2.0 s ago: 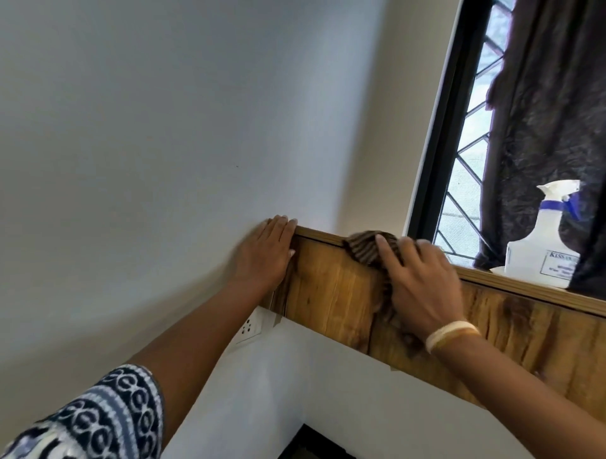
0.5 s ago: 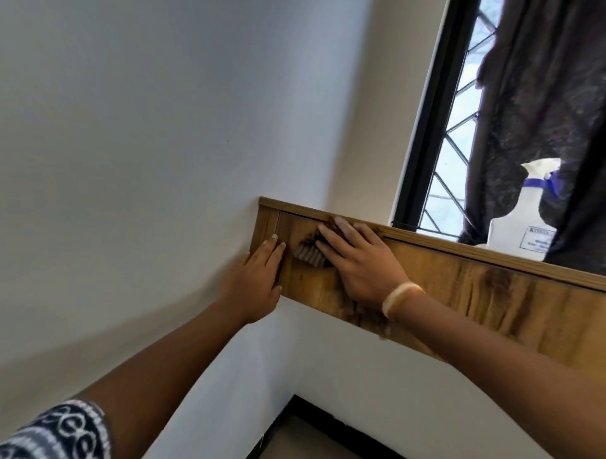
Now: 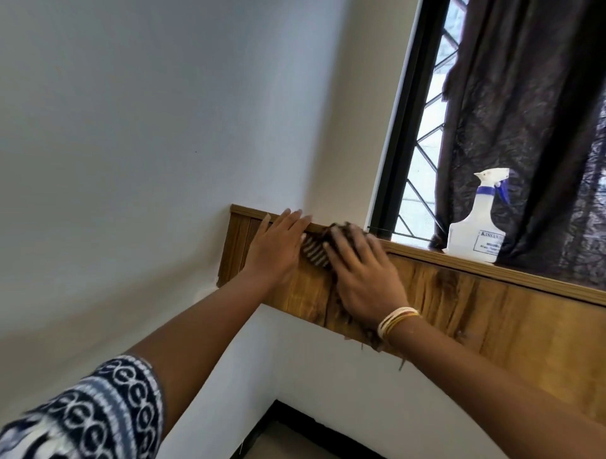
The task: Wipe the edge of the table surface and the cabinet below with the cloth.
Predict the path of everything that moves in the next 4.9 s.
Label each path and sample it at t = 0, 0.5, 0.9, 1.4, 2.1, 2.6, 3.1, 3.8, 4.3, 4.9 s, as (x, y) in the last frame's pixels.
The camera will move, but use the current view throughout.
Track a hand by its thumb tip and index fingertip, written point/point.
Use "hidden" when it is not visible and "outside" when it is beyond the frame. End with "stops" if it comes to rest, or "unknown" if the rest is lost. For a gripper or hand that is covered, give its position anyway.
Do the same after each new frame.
brown striped cloth: (324, 257) (338, 273) (357, 263) (438, 283) (476, 323) (435, 274) (547, 293) (454, 272) (594, 324) (569, 346)
left hand: (301, 233)/(309, 214) (301, 245)/(306, 212) (297, 251)/(306, 210) (324, 254)/(316, 215) (408, 255)/(411, 243) (406, 254)/(405, 243) (397, 257)/(406, 242) (404, 254)/(405, 240) (401, 257)/(408, 242) (480, 283)/(464, 253)
right hand: (338, 278)/(331, 243) (359, 313)/(340, 274) (377, 277)/(359, 244) (474, 295)/(458, 259) (520, 347)/(525, 306) (439, 283)/(437, 246) (530, 299)/(539, 269) (450, 282)/(461, 255) outside outside/(584, 320)

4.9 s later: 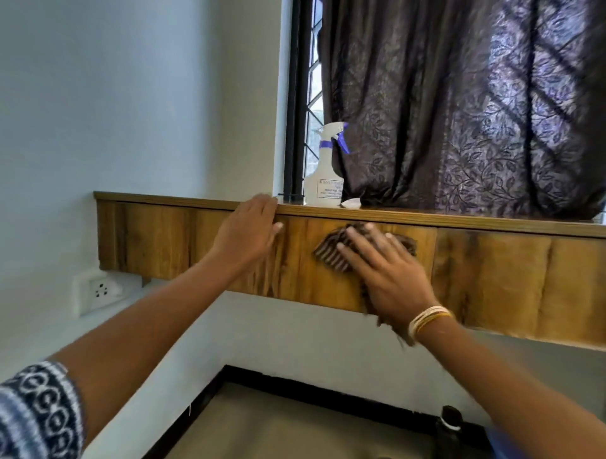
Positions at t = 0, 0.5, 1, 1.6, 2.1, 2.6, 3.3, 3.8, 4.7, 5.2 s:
brown striped cloth: (348, 256) (344, 289) (397, 263) (439, 280) (531, 272) outside (551, 245) (470, 245) (508, 249) (565, 264)
left hand: (285, 221)/(278, 200) (314, 214)/(311, 203) (326, 223)/(308, 208) (444, 222)/(437, 207) (449, 221)/(444, 209) (461, 228)/(449, 208) (456, 223)/(450, 210) (449, 224)/(442, 210) (452, 224)/(443, 210) (476, 223)/(474, 207)
right hand: (380, 266)/(356, 235) (368, 305)/(346, 275) (417, 276)/(396, 249) (465, 293)/(451, 259) (540, 269)/(553, 248) outside (558, 244)/(570, 223) (480, 238)/(485, 215) (530, 247)/(516, 217) (563, 281)/(560, 236)

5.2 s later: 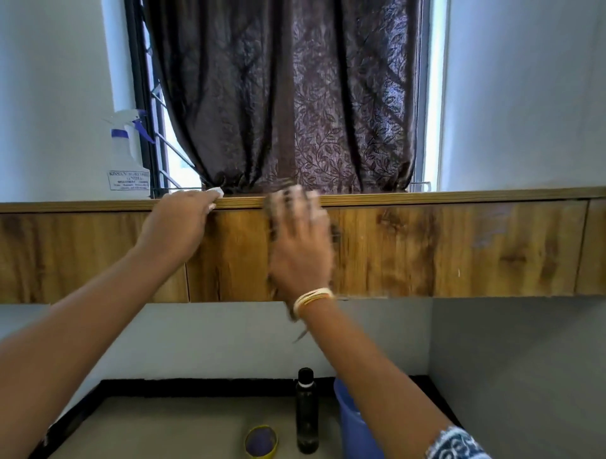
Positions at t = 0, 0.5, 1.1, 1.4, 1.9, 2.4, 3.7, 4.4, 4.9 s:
brown striped cloth: (282, 232) (389, 252) (337, 270) (292, 261) (401, 213) (445, 215) (584, 226) (580, 275) (475, 257)
left hand: (209, 203)/(216, 189) (225, 225)/(229, 190) (219, 226)/(224, 190) (220, 219)/(228, 190) (228, 215)/(231, 191) (374, 199)/(383, 179) (400, 188)/(404, 183) stops
right hand: (283, 246)/(276, 208) (388, 271)/(401, 238) (348, 280)/(347, 246) (282, 288)/(280, 257) (413, 215)/(413, 180) (472, 220)/(474, 184) (570, 217)/(603, 217) (570, 273)/(591, 271) (446, 272)/(441, 236)

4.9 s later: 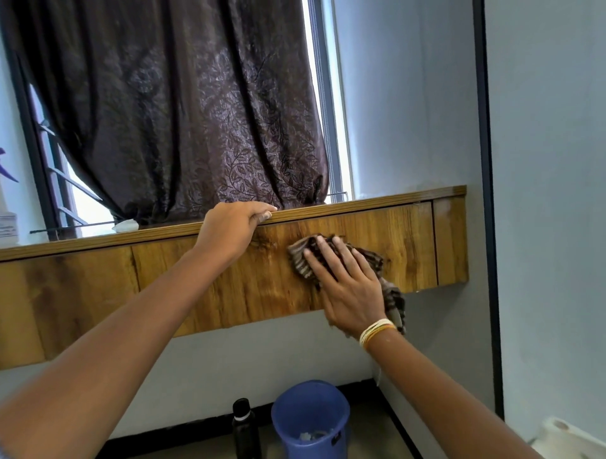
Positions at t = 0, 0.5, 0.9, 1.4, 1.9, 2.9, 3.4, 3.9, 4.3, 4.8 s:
brown striped cloth: (346, 265) (423, 221) (400, 241) (420, 213) (407, 244) (223, 271) (226, 274) (127, 283) (144, 294) (127, 258)
left hand: (265, 207)/(273, 203) (264, 206)/(274, 202) (264, 209)/(275, 202) (264, 210)/(275, 203) (264, 208)/(275, 201) (101, 245)/(115, 224) outside outside outside outside
right hand: (323, 283)/(313, 249) (416, 194)/(422, 192) (352, 201)/(360, 205) (425, 191)/(425, 183) (383, 218)/(405, 197) (168, 251)/(156, 220) (181, 243)/(179, 212) (86, 310)/(52, 300) (95, 329)/(62, 313) (59, 268)/(41, 251)

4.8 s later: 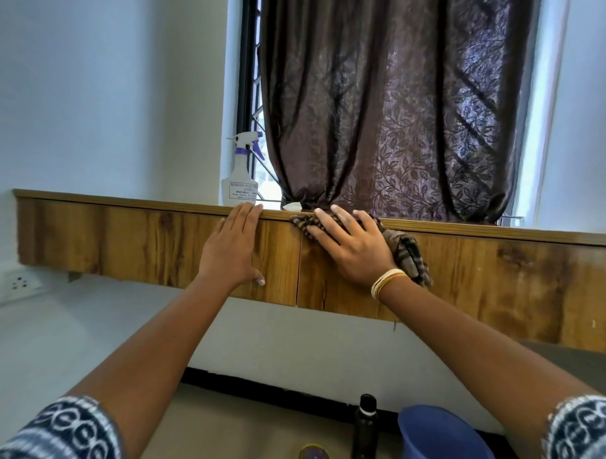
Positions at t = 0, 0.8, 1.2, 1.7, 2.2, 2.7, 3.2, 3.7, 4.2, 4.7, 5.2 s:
brown striped cloth: (383, 241) (332, 266) (339, 232) (334, 223) (276, 246) (266, 261) (216, 302) (198, 335) (174, 274) (167, 249) (143, 154)
left hand: (269, 280)/(256, 202) (258, 276)/(244, 205) (262, 276)/(239, 205) (246, 278)/(239, 201) (191, 274)/(191, 205) (182, 268)/(190, 205) (218, 292)/(203, 280) (212, 300)/(218, 317) (159, 239)/(170, 246) (152, 218)/(172, 228) (139, 134)/(155, 145)
right hand: (332, 237)/(316, 219) (295, 288)/(275, 271) (299, 228)/(283, 207) (288, 231)/(272, 214) (237, 264)/(222, 255) (233, 289)/(218, 282) (231, 262)/(209, 244) (231, 283)/(218, 267) (239, 219)/(246, 208) (203, 227)/(202, 213) (133, 118)/(146, 133)

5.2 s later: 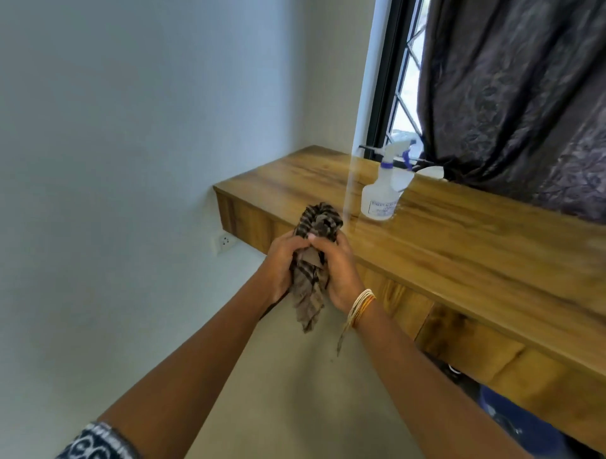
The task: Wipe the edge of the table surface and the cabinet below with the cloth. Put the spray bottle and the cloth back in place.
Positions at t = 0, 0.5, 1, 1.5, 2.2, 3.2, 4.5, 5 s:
brown striped cloth: (313, 260) (315, 219) (341, 209) (334, 219) stops
white spray bottle with blue trigger: (383, 187) (383, 187) (383, 187) (383, 185) (463, 231) outside outside hidden
left hand: (311, 245)/(319, 240) (324, 199)/(324, 193) (339, 197)/(335, 192) (330, 196)/(324, 187) (396, 233)/(404, 219) outside outside (479, 323)/(504, 280)
right hand: (307, 237)/(313, 227) (320, 197)/(328, 195) (359, 202)/(353, 198) (371, 178)/(392, 179) (471, 211)/(475, 211) outside outside (577, 385)/(600, 355)

